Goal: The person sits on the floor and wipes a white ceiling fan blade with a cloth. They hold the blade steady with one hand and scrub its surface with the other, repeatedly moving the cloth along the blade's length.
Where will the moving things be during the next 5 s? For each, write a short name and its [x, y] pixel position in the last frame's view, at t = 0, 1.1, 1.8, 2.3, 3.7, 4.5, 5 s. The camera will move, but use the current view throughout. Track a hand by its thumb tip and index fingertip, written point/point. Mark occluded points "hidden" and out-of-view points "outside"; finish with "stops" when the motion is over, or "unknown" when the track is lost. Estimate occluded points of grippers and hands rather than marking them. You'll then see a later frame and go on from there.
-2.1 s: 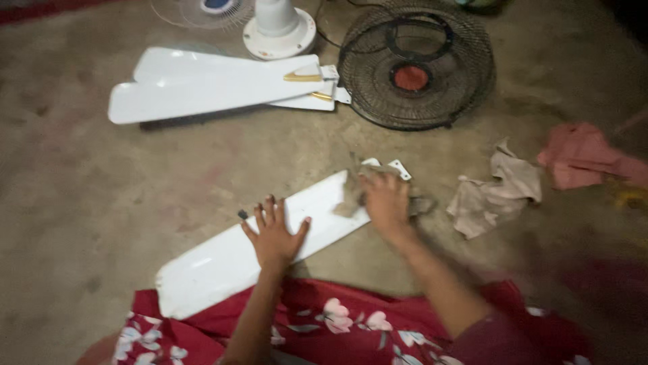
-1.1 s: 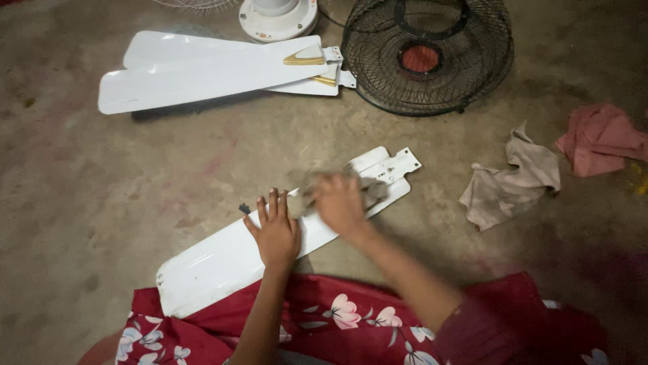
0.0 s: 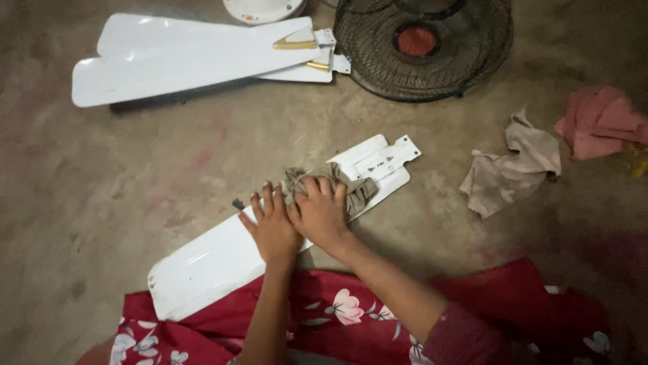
gray-brown cleaning rag: [328, 190] [365, 210] [360, 225] [382, 213] [379, 223] [372, 187] [372, 186]
left hand: [290, 207]/[278, 186] [292, 202]/[279, 182] [292, 202]/[280, 182] [292, 204]/[279, 184] [288, 215]/[268, 188] [270, 242]/[226, 221] [269, 240]/[226, 220]
right hand: [298, 204]/[305, 196] [342, 216]/[343, 210] [335, 229]/[336, 222] [368, 217]/[369, 206] [355, 226]/[355, 213] [340, 184]/[345, 181] [334, 184]/[338, 181]

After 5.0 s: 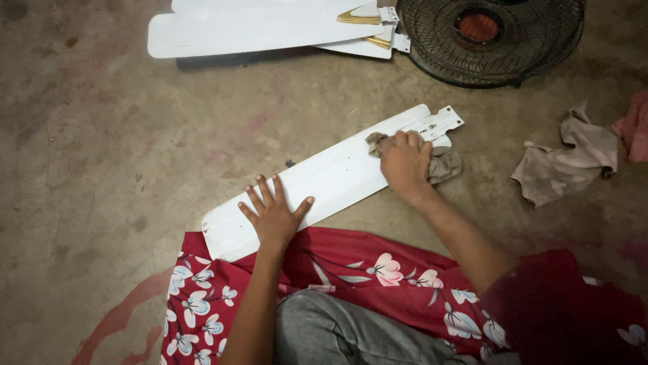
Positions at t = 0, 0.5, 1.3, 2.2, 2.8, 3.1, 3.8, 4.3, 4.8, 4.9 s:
white ceiling fan blade: [328, 180] [327, 184] [322, 178] [322, 181] [321, 183] [320, 180] [316, 177] [319, 185] [335, 195] [335, 195]
gray-brown cleaning rag: [420, 157] [408, 162] [431, 158] [447, 129] [422, 129] [392, 143] [451, 146] [477, 134] [497, 173] [502, 174]
left hand: [313, 201]/[272, 178] [311, 201]/[271, 176] [310, 198]/[269, 175] [311, 200]/[269, 176] [310, 200]/[269, 179] [310, 199]/[269, 178] [327, 187]/[284, 161] [418, 161]/[388, 129] [438, 183]/[413, 145] [436, 184]/[411, 145]
right hand: [382, 152]/[385, 150] [377, 143]/[383, 146] [401, 148]/[402, 139] [417, 125]/[415, 121] [399, 124]/[400, 123] [363, 135]/[369, 126] [455, 127]/[459, 121] [442, 134]/[439, 119] [470, 164]/[471, 163] [472, 162]/[475, 160]

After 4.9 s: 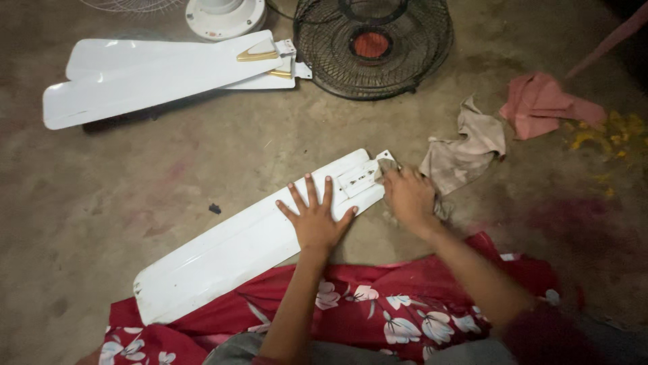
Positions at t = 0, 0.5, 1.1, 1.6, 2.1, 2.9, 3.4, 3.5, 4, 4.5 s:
white ceiling fan blade: [259, 237] [261, 232] [257, 237] [266, 229] [268, 229] [344, 194] [353, 187] [360, 186] [358, 190] [345, 188]
gray-brown cleaning rag: [413, 189] [395, 160] [415, 147] [355, 207] [338, 221] [334, 222] [380, 191] [347, 209] [287, 234] [307, 211]
left hand: [355, 208]/[326, 176] [354, 207]/[325, 175] [322, 206]/[311, 182] [285, 222]/[252, 206] [285, 221]/[252, 206] [246, 238]/[224, 240] [232, 249]/[233, 247] [240, 246]/[241, 241] [257, 277]/[225, 243] [240, 261]/[219, 242]
right hand: [385, 182]/[388, 179] [381, 149]/[389, 136] [417, 147]/[424, 136] [338, 219]/[332, 214] [319, 228]/[314, 218] [307, 226]/[306, 209] [351, 191]/[354, 180] [315, 209]/[314, 191] [257, 265]/[244, 253] [276, 213]/[276, 206]

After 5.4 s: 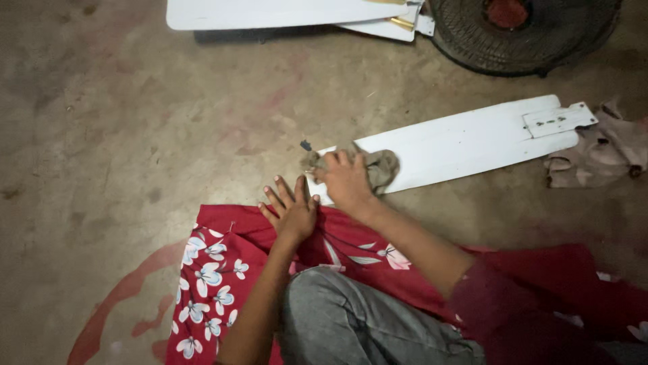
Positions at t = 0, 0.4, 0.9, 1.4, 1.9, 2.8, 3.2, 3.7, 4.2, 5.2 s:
gray-brown cleaning rag: [356, 166] [351, 162] [354, 156] [380, 153] [380, 150] [339, 161] [388, 153] [387, 150] [387, 153] [349, 163]
left hand: [319, 196]/[302, 176] [323, 194]/[303, 176] [315, 194]/[292, 174] [312, 196]/[291, 176] [310, 195]/[289, 174] [315, 196]/[292, 177] [316, 194]/[295, 174] stops
right hand: [332, 179]/[320, 172] [325, 181]/[316, 174] [331, 172]/[317, 170] [357, 162]/[340, 161] [358, 162]/[339, 160] [312, 178]/[303, 174] [360, 156]/[343, 148] [356, 155]/[342, 149] [354, 159]/[343, 155] [308, 175]/[305, 167]

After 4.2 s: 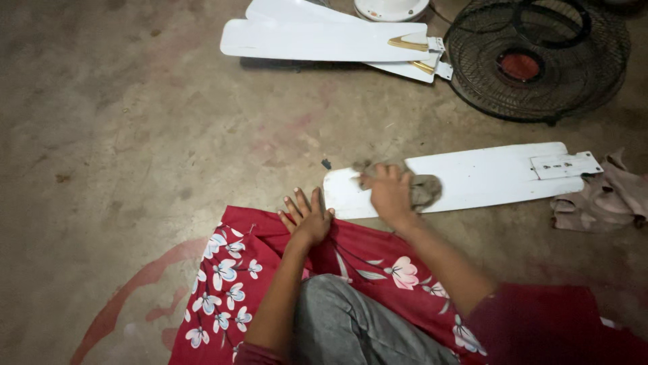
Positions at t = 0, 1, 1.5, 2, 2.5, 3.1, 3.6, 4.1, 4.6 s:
gray-brown cleaning rag: [401, 185] [364, 187] [374, 193] [434, 188] [434, 186] [425, 219] [389, 216] [386, 215] [422, 210]
left hand: [332, 210]/[314, 189] [333, 210]/[315, 189] [334, 215]/[316, 193] [332, 210]/[313, 189] [332, 210]/[316, 185] [327, 210]/[316, 186] [330, 214]/[339, 190] [326, 215]/[337, 192] [329, 216]/[334, 193]
right hand: [370, 184]/[359, 180] [325, 192]/[323, 184] [337, 189]/[336, 184] [393, 173]/[393, 168] [396, 174]/[394, 171] [394, 225]/[383, 219] [352, 230]/[339, 219] [356, 228]/[338, 215] [391, 225]/[374, 217]

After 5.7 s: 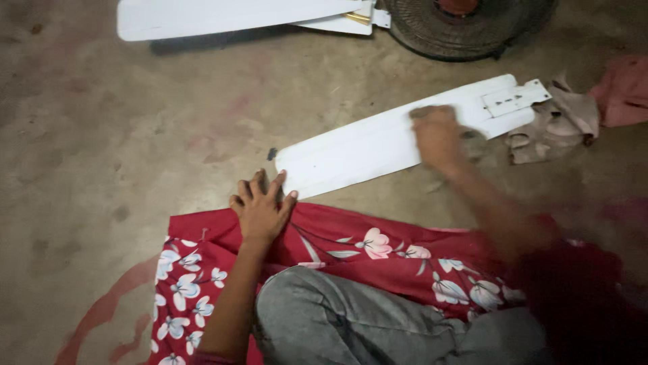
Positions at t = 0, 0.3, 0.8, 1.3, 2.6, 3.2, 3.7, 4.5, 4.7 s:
white ceiling fan blade: [407, 138] [414, 139] [410, 142] [411, 138] [414, 141] [429, 137] [424, 137] [411, 143] [431, 136]
gray-brown cleaning rag: [448, 136] [393, 148] [457, 128] [485, 123] [423, 144] [343, 168] [330, 160] [350, 160] [333, 157]
left hand: [294, 196]/[282, 173] [300, 197]/[287, 174] [298, 197]/[284, 173] [294, 197]/[281, 174] [299, 198]/[274, 169] [295, 200]/[286, 164] [293, 199]/[268, 159] [291, 204]/[264, 163] [303, 195]/[275, 156]
right hand: [413, 131]/[416, 130] [363, 143]/[358, 138] [417, 125]/[418, 114] [438, 118]/[444, 109] [390, 150]/[376, 138] [315, 195]/[301, 180] [298, 188]/[285, 176] [315, 178]/[298, 164] [303, 169]/[292, 155]

